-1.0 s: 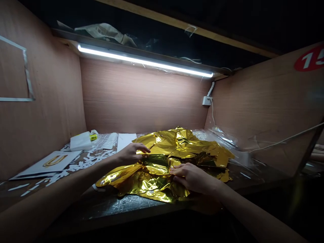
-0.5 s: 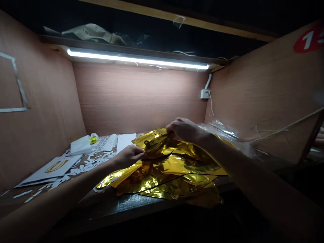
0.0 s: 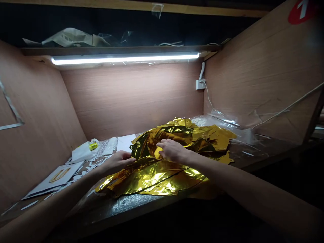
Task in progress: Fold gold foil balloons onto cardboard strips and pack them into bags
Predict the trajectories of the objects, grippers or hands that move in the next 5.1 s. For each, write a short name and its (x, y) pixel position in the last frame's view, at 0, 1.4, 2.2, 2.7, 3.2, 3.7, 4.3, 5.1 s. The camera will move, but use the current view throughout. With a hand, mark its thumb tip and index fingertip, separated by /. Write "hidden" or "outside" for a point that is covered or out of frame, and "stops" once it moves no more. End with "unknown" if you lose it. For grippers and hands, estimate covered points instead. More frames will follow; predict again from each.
gold foil balloon: (146, 147) (148, 157) (151, 167) (155, 165) (154, 162) (154, 168) (152, 162) (148, 165)
left hand: (139, 160)/(132, 167) (143, 171)/(142, 144) (147, 172)/(148, 172) (151, 164)/(151, 166) (152, 160)/(154, 153) (151, 160)/(152, 156) (144, 162)/(145, 159) (136, 165)/(139, 168)
right hand: (159, 154)/(158, 151) (157, 161)/(164, 158) (157, 171)/(152, 163) (156, 168)/(151, 163) (157, 159)/(158, 158) (160, 156)/(160, 159) (161, 153)/(161, 156) (157, 157)/(154, 159)

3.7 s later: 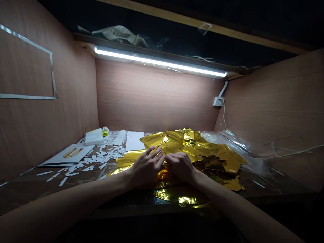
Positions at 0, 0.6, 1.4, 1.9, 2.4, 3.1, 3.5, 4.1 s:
gold foil balloon: (163, 170) (162, 164) (158, 166) (160, 167) (159, 168) (160, 168) (161, 168) (166, 156)
left hand: (163, 162)/(164, 158) (155, 162)/(157, 160) (146, 163)/(148, 166) (155, 162)/(157, 166) (148, 165)/(163, 155) (156, 161)/(158, 163) (157, 164)/(157, 167) (147, 167)/(150, 171)
right hand: (170, 160)/(169, 163) (171, 158)/(170, 161) (167, 160)/(163, 162) (164, 166)/(167, 169) (167, 164)/(171, 170) (167, 165)/(172, 170) (168, 164)/(171, 170) (185, 148)/(183, 150)

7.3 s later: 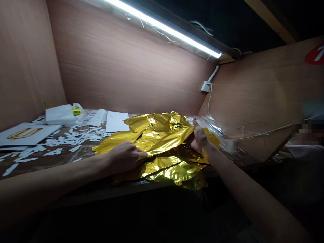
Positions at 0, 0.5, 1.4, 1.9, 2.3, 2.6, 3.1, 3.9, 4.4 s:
gold foil balloon: (165, 143) (161, 143) (153, 148) (153, 147) (153, 145) (154, 146) (153, 145) (150, 146) (157, 143)
right hand: (187, 122)/(181, 127) (173, 137)/(177, 137) (161, 145)/(155, 144) (161, 143)/(156, 142) (170, 145)/(162, 137) (170, 151)/(159, 146) (157, 154)/(151, 149) (158, 155)/(152, 149) (162, 157)/(157, 141)

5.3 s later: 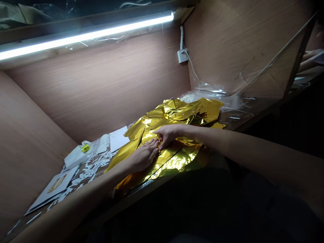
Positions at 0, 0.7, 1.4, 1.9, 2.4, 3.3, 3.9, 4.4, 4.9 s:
gold foil balloon: (156, 142) (156, 142) (150, 149) (150, 148) (150, 148) (150, 146) (153, 146) (155, 146) (154, 136)
white cardboard card with printed back: (118, 138) (118, 138) (118, 138) (118, 138) (118, 138) (117, 141) (99, 131) (82, 122) (137, 127)
left hand: (159, 149)/(162, 141) (153, 152)/(163, 144) unknown
right hand: (161, 152)/(152, 136) (157, 139)/(158, 138) (146, 146)/(145, 142) (151, 150)/(151, 147) (153, 153)/(153, 151) (152, 143)/(150, 141) (156, 143)/(152, 142) (158, 144)/(153, 143) (157, 135)/(153, 133)

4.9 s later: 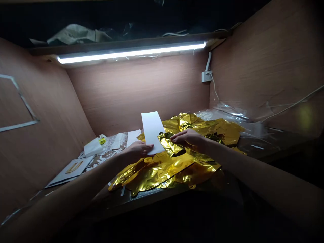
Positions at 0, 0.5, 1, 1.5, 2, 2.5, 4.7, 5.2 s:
gold foil balloon: (171, 144) (164, 156) (165, 155) (167, 164) (168, 162) (167, 166) hidden hidden
white cardboard card with printed back: (153, 132) (162, 144) (164, 139) (163, 140) (163, 140) (162, 138) (165, 168) (150, 152)
left hand: (155, 146)/(152, 147) (167, 162)/(166, 153) (161, 165)/(173, 152) (162, 175)/(171, 165) (163, 168)/(170, 158) (162, 172)/(171, 162) (153, 157)/(150, 157) (146, 143)/(147, 144)
right hand: (174, 144)/(170, 141) (166, 154)/(163, 154) (178, 145)/(176, 136) (172, 145)/(173, 131) (166, 155)/(165, 156) (167, 147)/(166, 136) (175, 171)/(165, 152) (157, 146)/(159, 139)

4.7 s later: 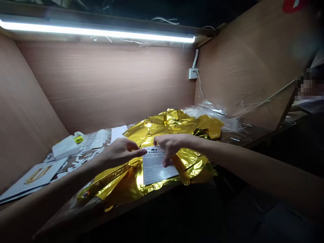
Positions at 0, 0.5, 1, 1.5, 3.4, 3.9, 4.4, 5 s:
white cardboard card with printed back: (159, 166) (147, 148) (145, 148) (144, 158) hidden hidden (163, 126) (128, 106)
left hand: (144, 155)/(141, 155) (136, 140)/(136, 141) (132, 137)/(133, 142) (133, 148)/(136, 147) (133, 126)/(132, 127) (133, 119)/(132, 120) (123, 111)/(122, 112) (115, 98)/(115, 103)
right hand: (167, 167)/(156, 148) (148, 142)/(150, 135) (149, 150)/(157, 164) (150, 157)/(157, 171) unknown

